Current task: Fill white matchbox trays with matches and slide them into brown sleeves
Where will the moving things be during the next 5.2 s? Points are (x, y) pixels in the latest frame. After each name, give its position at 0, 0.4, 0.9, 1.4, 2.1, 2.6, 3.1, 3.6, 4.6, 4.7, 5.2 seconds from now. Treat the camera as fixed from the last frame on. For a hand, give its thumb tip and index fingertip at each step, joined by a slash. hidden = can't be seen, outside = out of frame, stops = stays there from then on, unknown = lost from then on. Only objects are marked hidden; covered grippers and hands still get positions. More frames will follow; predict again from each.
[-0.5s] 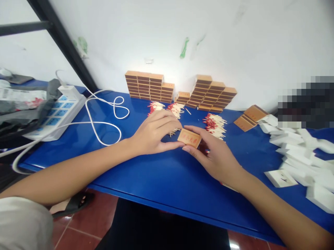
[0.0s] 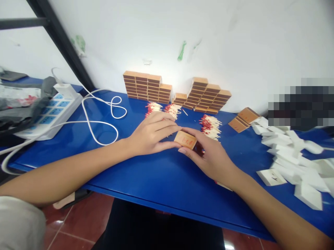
brown matchbox sleeve: (185, 140) (181, 136) (169, 107) (165, 77) (167, 80) stops
white matchbox tray: hidden hidden hidden hidden hidden (269, 126) (265, 120) (186, 126) (186, 128) stops
left hand: (180, 147)/(184, 131) (180, 145)/(179, 127) (167, 112)/(166, 101) (168, 79)/(166, 76) (162, 101)/(170, 92) (168, 113)/(177, 106) (171, 117)/(177, 113) (184, 138)/(191, 115) (180, 132)/(180, 123) (180, 133)/(180, 124) (181, 135)/(181, 126)
right hand: (179, 148)/(178, 129) (183, 143)/(182, 129) (195, 128)/(193, 118) (203, 125)/(196, 124) (283, 97)/(271, 104) (266, 120)/(272, 125) (265, 124)/(269, 128) (198, 135)/(191, 138) (221, 132)/(222, 134) (219, 134)/(220, 135) (218, 133)/(220, 138)

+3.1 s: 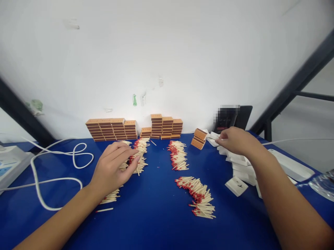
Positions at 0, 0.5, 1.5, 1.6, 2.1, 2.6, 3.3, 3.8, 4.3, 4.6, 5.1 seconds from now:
white matchbox tray: (216, 137) (151, 163) (153, 163) (154, 165) (154, 165) (156, 169) stops
red-tipped match: hidden hidden hidden hidden hidden (163, 160) (160, 167) hidden hidden hidden hidden
left hand: (137, 157)/(140, 153) (153, 175)/(152, 151) (149, 169)/(147, 160) (150, 171)/(148, 161) (150, 172)/(148, 162) (153, 175)/(151, 165) (155, 178)/(153, 167) stops
right hand: (217, 140)/(221, 143) (163, 169)/(157, 174) (187, 157)/(188, 158) (186, 159)/(187, 160) (185, 159)/(188, 162) (166, 164)/(169, 168) (168, 170)/(166, 173) (181, 165)/(183, 166) (184, 170)/(189, 170) (184, 166)/(189, 168) (181, 162)/(184, 165)

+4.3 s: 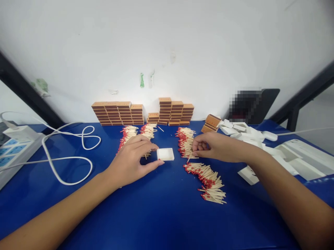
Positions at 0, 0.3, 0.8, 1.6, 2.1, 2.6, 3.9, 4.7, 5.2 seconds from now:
red-tipped match: hidden hidden hidden hidden (187, 149) (175, 145) (168, 159) hidden hidden
right hand: (193, 156)/(198, 156) (194, 151)/(198, 154) (190, 148)/(193, 151) (187, 148)/(192, 151) (188, 147)/(192, 151) (177, 149)/(183, 152) (193, 156)/(196, 157) (189, 152)/(196, 154) (191, 152)/(194, 152)

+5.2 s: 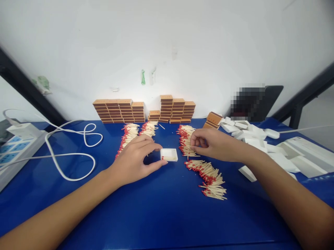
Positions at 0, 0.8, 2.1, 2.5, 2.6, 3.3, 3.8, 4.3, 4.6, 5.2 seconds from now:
red-tipped match: (189, 147) (170, 155) hidden hidden hidden hidden hidden hidden hidden hidden
red-tipped match: hidden hidden (183, 157) (181, 158) (181, 159) (182, 154) (175, 150) (171, 155) hidden hidden
right hand: (192, 149)/(194, 149) (173, 157)/(173, 157) (196, 157)/(202, 158) (183, 157)/(188, 160) (183, 158)/(187, 161) (183, 154)/(190, 158) (175, 149)/(181, 155) (174, 155)/(175, 157) (178, 148)/(179, 151) (189, 154)/(194, 156)

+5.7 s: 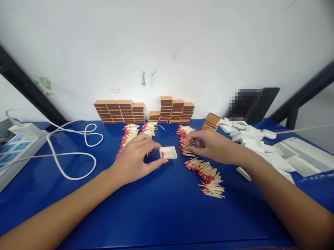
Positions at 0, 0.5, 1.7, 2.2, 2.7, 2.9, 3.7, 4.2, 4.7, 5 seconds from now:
red-tipped match: (185, 147) (181, 144) (167, 148) (168, 154) (170, 154) hidden hidden hidden hidden hidden
red-tipped match: hidden hidden hidden hidden hidden hidden (189, 155) (182, 149) (171, 156) hidden
left hand: (166, 159)/(163, 150) (166, 160)/(163, 150) (167, 160)/(163, 150) (170, 165)/(167, 153) stops
right hand: (186, 147)/(188, 149) (181, 147)/(178, 146) (169, 147)/(169, 147) (167, 157)/(168, 159) (172, 152)/(173, 155) (175, 149)/(174, 151) (189, 155)/(193, 158) (183, 149)/(188, 153) (174, 155)/(175, 157) (193, 149)/(192, 152)

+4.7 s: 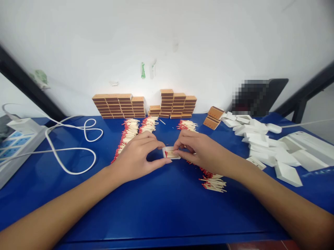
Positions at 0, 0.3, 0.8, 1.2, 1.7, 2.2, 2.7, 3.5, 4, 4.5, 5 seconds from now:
red-tipped match: hidden hidden (190, 148) (188, 147) (180, 145) (170, 151) hidden hidden hidden hidden hidden
right hand: (175, 151)/(176, 153) (194, 144)/(193, 147) (194, 147)/(195, 150) (190, 147)/(191, 149) (182, 147)/(186, 150) (181, 142)/(182, 146) (192, 146)/(194, 149) (198, 147)/(196, 150) (199, 149)/(198, 152) (195, 150)/(198, 153) (198, 154)/(201, 154)

